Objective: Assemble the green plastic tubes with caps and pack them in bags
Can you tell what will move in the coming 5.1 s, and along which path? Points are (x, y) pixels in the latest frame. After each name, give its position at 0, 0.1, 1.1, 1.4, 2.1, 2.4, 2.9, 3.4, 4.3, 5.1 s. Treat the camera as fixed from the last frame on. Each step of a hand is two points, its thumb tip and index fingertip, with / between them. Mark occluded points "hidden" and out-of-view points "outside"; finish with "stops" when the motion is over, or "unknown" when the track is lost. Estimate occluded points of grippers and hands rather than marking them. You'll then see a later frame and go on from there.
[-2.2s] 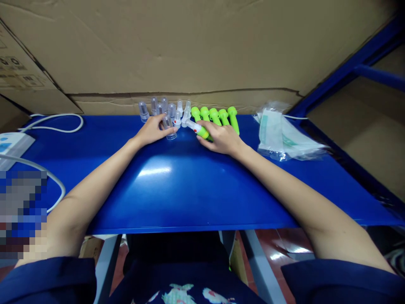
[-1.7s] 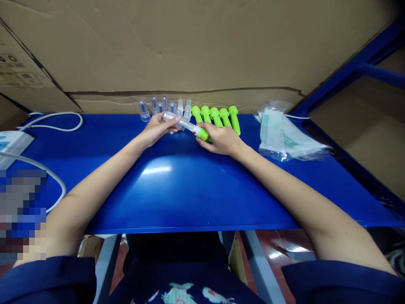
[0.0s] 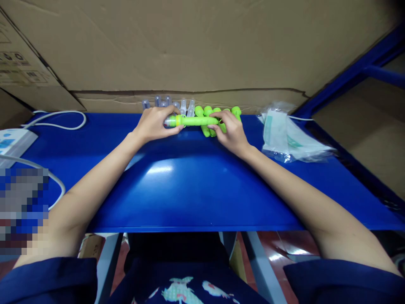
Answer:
green plastic tube: (197, 121) (197, 121) (197, 124) (199, 122) (199, 124) (198, 124) (197, 122) (197, 125) (196, 127) (200, 130)
clear plastic cap: (169, 122) (169, 122) (169, 123) (170, 123) (169, 124) (169, 124) (170, 124) (169, 125) (170, 128) (175, 133)
left hand: (181, 129)/(178, 116) (182, 131)/(178, 117) (184, 133)/(181, 113) (183, 128)/(177, 118) (184, 135)/(177, 115) (183, 130)/(175, 120) (184, 127)/(173, 123) (186, 130)/(175, 123) (183, 136)/(172, 127) (189, 137)/(178, 129)
right hand: (209, 125)/(207, 118) (210, 124)/(208, 118) (208, 126)/(205, 125) (208, 126)/(208, 116) (209, 128)/(209, 122) (209, 126)/(209, 123) (208, 127)/(206, 117) (210, 127)/(207, 124) (202, 134)/(203, 122) (211, 123)/(210, 130)

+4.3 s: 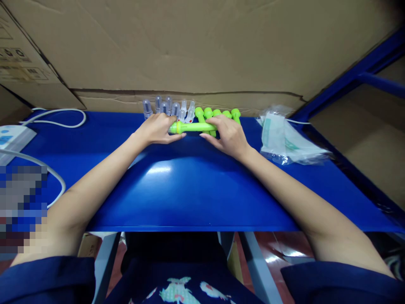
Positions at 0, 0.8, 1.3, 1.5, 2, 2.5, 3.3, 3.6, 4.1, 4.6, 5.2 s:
green plastic tube: (196, 127) (200, 131) (204, 129) (210, 124) (214, 121) (213, 125) (204, 134) (204, 133) (205, 132) (208, 130) (209, 130)
clear plastic cap: (170, 128) (175, 133) (181, 131) (185, 124) (188, 118) (187, 119) (184, 140) (182, 135) (182, 135) (184, 128) (181, 125)
white translucent insert with red dot: hidden hidden hidden (190, 124) (193, 118) (192, 120) hidden hidden (186, 135) (188, 128) (188, 127)
left hand: (183, 136)/(172, 127) (189, 137)/(178, 129) (197, 139)/(188, 120) (193, 131)/(187, 114) (190, 123)/(186, 113) (187, 122)/(184, 112) (201, 132)/(186, 147) (197, 143)/(190, 135) (197, 129)/(187, 133) (190, 121)/(182, 125) (186, 111)/(176, 128)
right hand: (202, 134)/(203, 123) (211, 123)/(209, 130) (200, 132)/(199, 124) (208, 126)/(207, 119) (212, 124)/(212, 117) (210, 129)/(210, 122) (202, 134)/(197, 132) (204, 132)/(201, 130) (206, 132)/(204, 128) stops

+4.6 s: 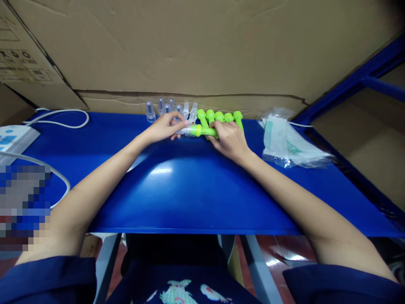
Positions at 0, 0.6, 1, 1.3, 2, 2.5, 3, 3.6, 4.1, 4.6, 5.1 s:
green plastic tube: (211, 132) (211, 132) (214, 130) (215, 131) (218, 142) (219, 144) (219, 146) (223, 151) (218, 155) stops
clear plastic cap: (186, 130) (184, 127) (185, 110) (190, 101) (193, 111) (197, 112) (195, 115) (201, 117) (190, 117) (179, 120) (160, 117)
white translucent insert with red dot: (190, 130) (190, 128) (194, 115) (198, 110) (200, 118) (202, 122) (201, 122) (205, 126) (190, 136) (186, 150) (186, 150)
left hand: (192, 123)/(185, 127) (189, 113)/(178, 129) (188, 110)/(183, 102) (190, 103)/(189, 85) (195, 111)/(194, 97) (202, 112)/(200, 97) (195, 113)/(193, 101) (207, 118)/(203, 105) (196, 115)/(198, 102) (179, 114)/(177, 107) (169, 120)/(162, 109)
right hand: (208, 134)/(208, 130) (207, 135)/(209, 129) (205, 134)/(207, 123) (201, 132)/(204, 117) (201, 131)/(202, 124) (203, 130)/(203, 127) (206, 125)/(205, 131) (211, 115)/(195, 131) (200, 129)/(193, 139) (190, 144)/(192, 138) (192, 147)/(193, 141)

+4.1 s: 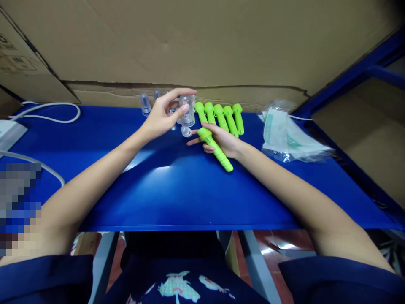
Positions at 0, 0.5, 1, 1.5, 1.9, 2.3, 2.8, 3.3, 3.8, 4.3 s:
green plastic tube: (216, 149) (213, 151) (214, 151) (213, 148) (212, 139) (210, 136) (210, 133) (216, 133) (269, 116) (253, 128)
clear plastic cap: (187, 110) (175, 114) (155, 111) stops
white translucent insert with red dot: (186, 130) (183, 145) (183, 145) (184, 145) (181, 123) (185, 124) (189, 117) (207, 98) (274, 86) (246, 110)
left hand: (193, 107)/(195, 93) (176, 107)/(173, 100) (165, 114)/(157, 102) (193, 140)/(178, 137) (181, 129)/(180, 124) (186, 131)/(188, 122) (196, 131)/(190, 114) (185, 108)/(185, 113) (180, 112)/(180, 120) (181, 112)/(180, 121)
right hand: (198, 122)/(190, 133) (187, 139)/(189, 133) (190, 142)/(190, 136) (198, 135)/(194, 132) (196, 139)/(193, 125) (196, 142)/(198, 129) (193, 138)/(195, 121) (202, 123)/(205, 105) (261, 105)/(273, 93) (243, 120)/(248, 111)

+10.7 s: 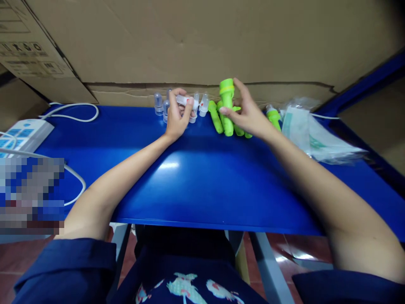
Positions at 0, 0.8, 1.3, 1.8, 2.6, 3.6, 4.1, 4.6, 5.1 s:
green plastic tube: (227, 106) (209, 141) (209, 141) (209, 141) (210, 141) (226, 125) (270, 122) (262, 127) (260, 125)
white translucent insert with red dot: (182, 101) (193, 105) (194, 108) (196, 108) (201, 110) (223, 89) (270, 93) (255, 107) (254, 105)
left hand: (187, 96)/(186, 90) (200, 104)/(197, 89) (201, 104)/(194, 94) (202, 104)/(195, 100) (199, 103)/(201, 104) (200, 102)/(203, 101) (200, 104)/(204, 110) (202, 105)/(204, 114) (203, 106)/(204, 118)
right hand: (211, 115)/(226, 85) (196, 137)/(199, 115) (196, 138)/(199, 115) (199, 139)/(201, 113) (197, 138)/(203, 111) (209, 110)/(220, 97) (261, 114)/(271, 103) (253, 118)/(259, 111) (253, 115)/(257, 109)

